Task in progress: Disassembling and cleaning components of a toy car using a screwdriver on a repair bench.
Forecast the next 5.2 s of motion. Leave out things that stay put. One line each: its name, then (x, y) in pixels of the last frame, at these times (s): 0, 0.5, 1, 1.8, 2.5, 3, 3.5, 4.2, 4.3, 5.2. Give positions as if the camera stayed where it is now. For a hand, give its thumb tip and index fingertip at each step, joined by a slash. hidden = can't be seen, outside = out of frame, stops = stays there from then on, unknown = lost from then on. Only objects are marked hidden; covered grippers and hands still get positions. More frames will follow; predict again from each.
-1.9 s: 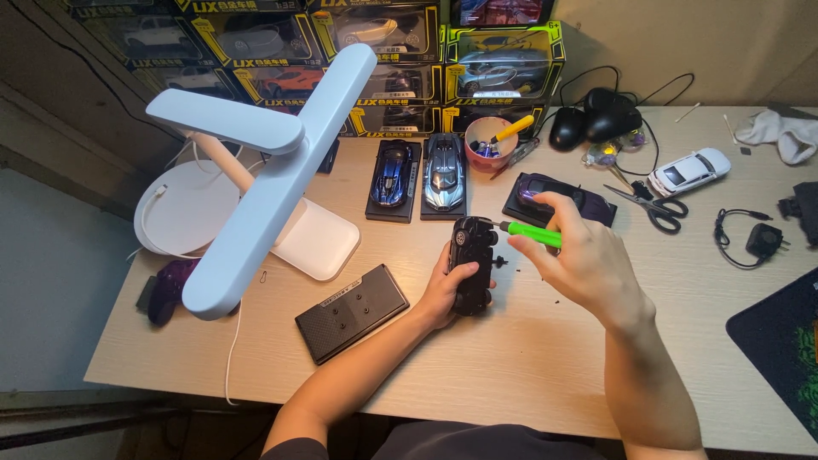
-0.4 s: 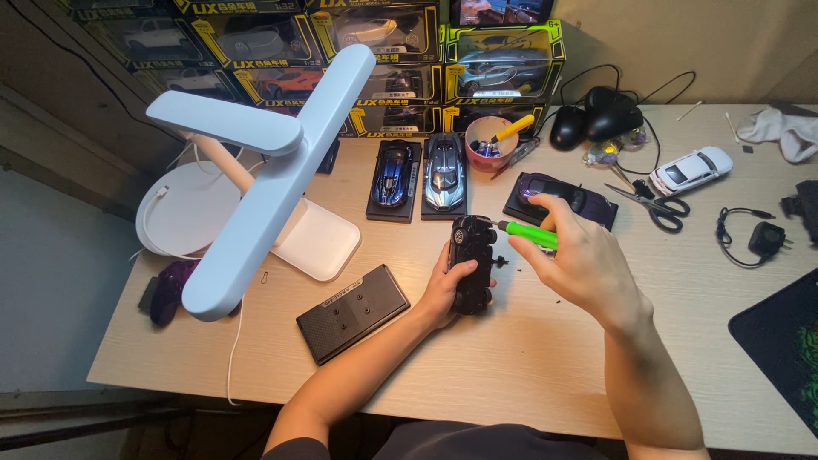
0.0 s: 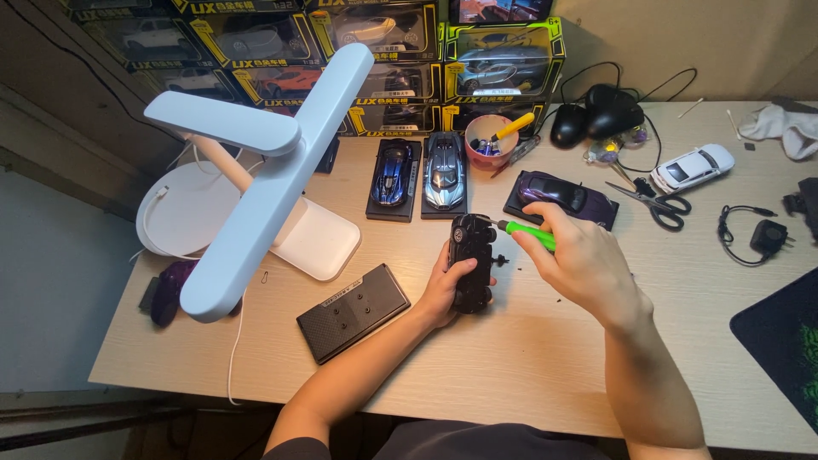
right hand: (523, 235)/(528, 213) (528, 237)/(529, 205) (519, 228)/(527, 222) (520, 233)/(533, 202) (528, 226)/(532, 207) (530, 232)/(538, 202) (525, 230)/(544, 190) (528, 230)/(540, 193) stops

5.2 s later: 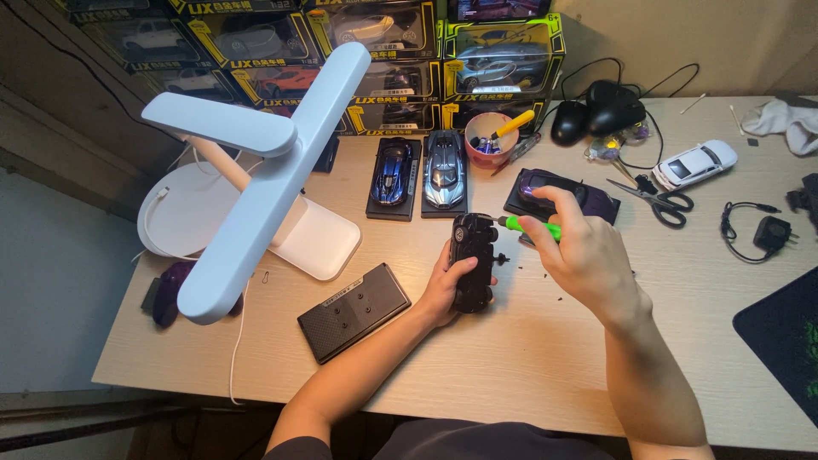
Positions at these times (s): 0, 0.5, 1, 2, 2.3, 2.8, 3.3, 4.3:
black toy car: (473, 262) (472, 262) (472, 262) (472, 261) (473, 262) (472, 262) (473, 263) (448, 244)
green-handled screwdriver: (525, 226) (525, 225) (524, 225) (526, 222) (527, 223) (525, 221) (583, 199) (510, 259)
left hand: (478, 258)/(477, 240) (479, 257)/(477, 238) (478, 257)/(476, 239) (477, 257)/(476, 239) (478, 257)/(477, 239) (476, 256)/(475, 240) (456, 246)/(474, 242) (465, 260)/(451, 215)
right hand: (532, 222)/(539, 196) (533, 226)/(539, 196) (528, 233)/(538, 190) (535, 228)/(543, 192) (537, 223)/(542, 192) (532, 233)/(545, 186) (599, 184)/(600, 191) (491, 219)/(471, 218)

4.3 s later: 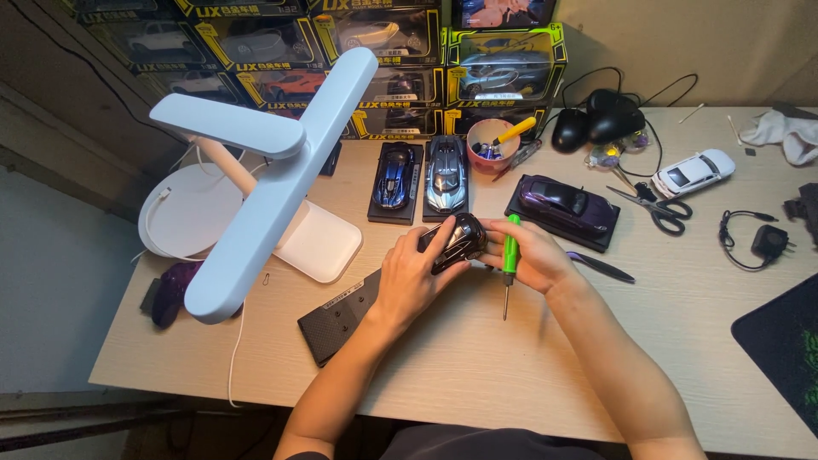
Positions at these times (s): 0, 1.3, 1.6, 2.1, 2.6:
black toy car: (449, 247) (454, 252) (460, 262) (470, 279) (475, 295)
green-handled screwdriver: (510, 262) (525, 262) (552, 254) (601, 245) (602, 247)
left hand: (466, 263)/(452, 218) (472, 271)/(447, 222) (476, 282)/(455, 235) (489, 298)/(466, 255) (496, 315)/(477, 270)
right hand: (492, 223)/(472, 221) (491, 228)/(482, 233) (518, 219)/(503, 225) (571, 204)/(549, 214) (573, 210)/(552, 216)

